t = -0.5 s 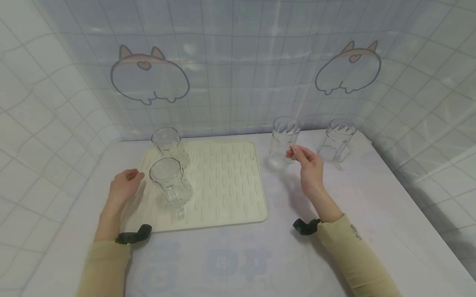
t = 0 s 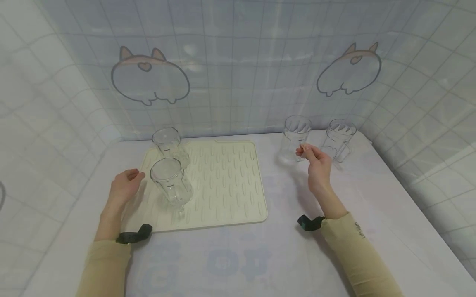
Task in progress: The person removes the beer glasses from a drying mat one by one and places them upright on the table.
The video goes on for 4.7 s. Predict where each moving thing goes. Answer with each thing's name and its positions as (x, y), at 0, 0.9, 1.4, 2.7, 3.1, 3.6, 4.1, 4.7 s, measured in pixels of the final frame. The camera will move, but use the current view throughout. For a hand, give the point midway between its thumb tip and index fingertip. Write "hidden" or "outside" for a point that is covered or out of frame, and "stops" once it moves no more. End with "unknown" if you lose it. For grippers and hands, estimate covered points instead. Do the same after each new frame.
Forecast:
clear glass beer mug: (293, 140) (305, 142) (307, 143) stops
right hand: (297, 146) (308, 146) (310, 148) (312, 147) (315, 147) (320, 146) (313, 143) (276, 157)

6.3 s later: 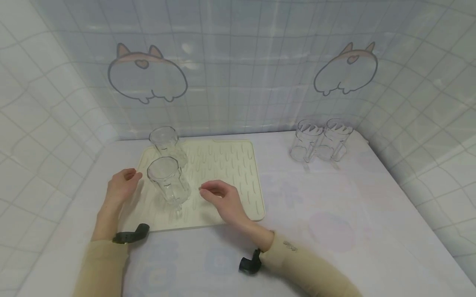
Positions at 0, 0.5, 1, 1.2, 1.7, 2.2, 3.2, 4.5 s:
clear glass beer mug: (169, 181) (169, 181) (169, 181) (169, 181) (170, 182) (170, 182) (169, 182) (194, 173)
right hand: (194, 191) (176, 197) (163, 197) (159, 196) (158, 196) (158, 197) (159, 198) (184, 188)

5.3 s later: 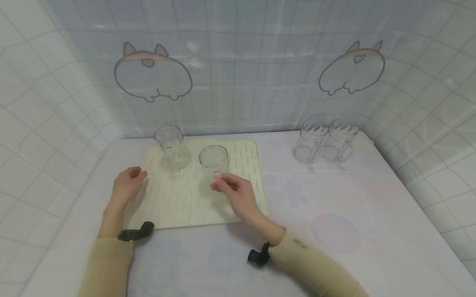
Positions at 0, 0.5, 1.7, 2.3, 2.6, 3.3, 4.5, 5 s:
clear glass beer mug: (216, 167) (228, 164) (244, 162) stops
right hand: (209, 181) (221, 178) (234, 178) (234, 181) stops

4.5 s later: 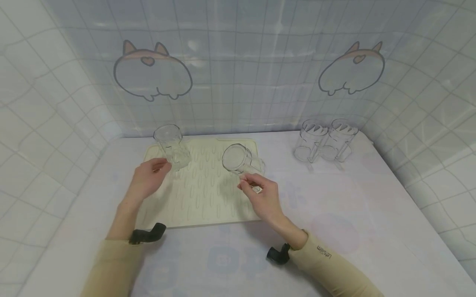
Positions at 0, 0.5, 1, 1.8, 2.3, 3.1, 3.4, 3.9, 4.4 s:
left hand: (159, 162) (166, 162) (159, 158) (195, 162) (216, 168) (225, 162) stops

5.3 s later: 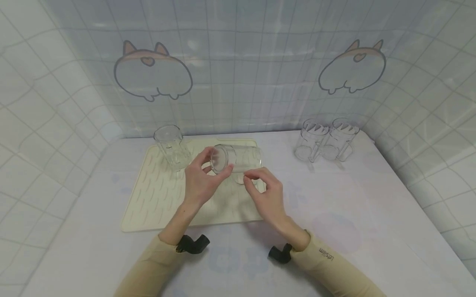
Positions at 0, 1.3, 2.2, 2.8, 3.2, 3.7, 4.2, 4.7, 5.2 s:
clear glass beer mug: (236, 158) (231, 153) (229, 149) (234, 149) (237, 148) (239, 149) (239, 150) stops
left hand: (218, 159) (206, 153) (202, 151) (209, 155) (211, 157) (214, 159) (218, 165) (221, 168) (220, 168)
right hand: (237, 178) (248, 171) (245, 170) (250, 167) (253, 165) stops

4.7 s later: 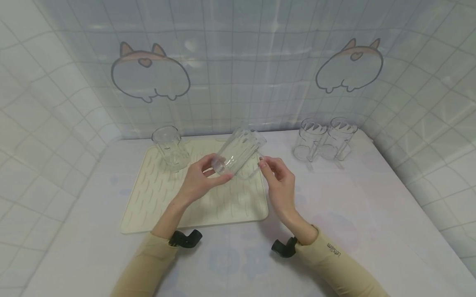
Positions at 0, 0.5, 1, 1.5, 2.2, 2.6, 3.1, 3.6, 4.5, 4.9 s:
clear glass beer mug: (239, 152) (238, 153) (239, 154) (238, 156) (235, 158) (233, 161) (237, 164) (247, 164) (268, 163) (277, 162)
left hand: (219, 169) (219, 169) (220, 171) (223, 176) (222, 177) (219, 175) (198, 176) (171, 176) (130, 173) (130, 175)
right hand: (255, 162) (253, 163) (252, 163) (248, 165) (244, 170) (241, 174) (243, 176) (253, 177) (274, 175) (283, 175)

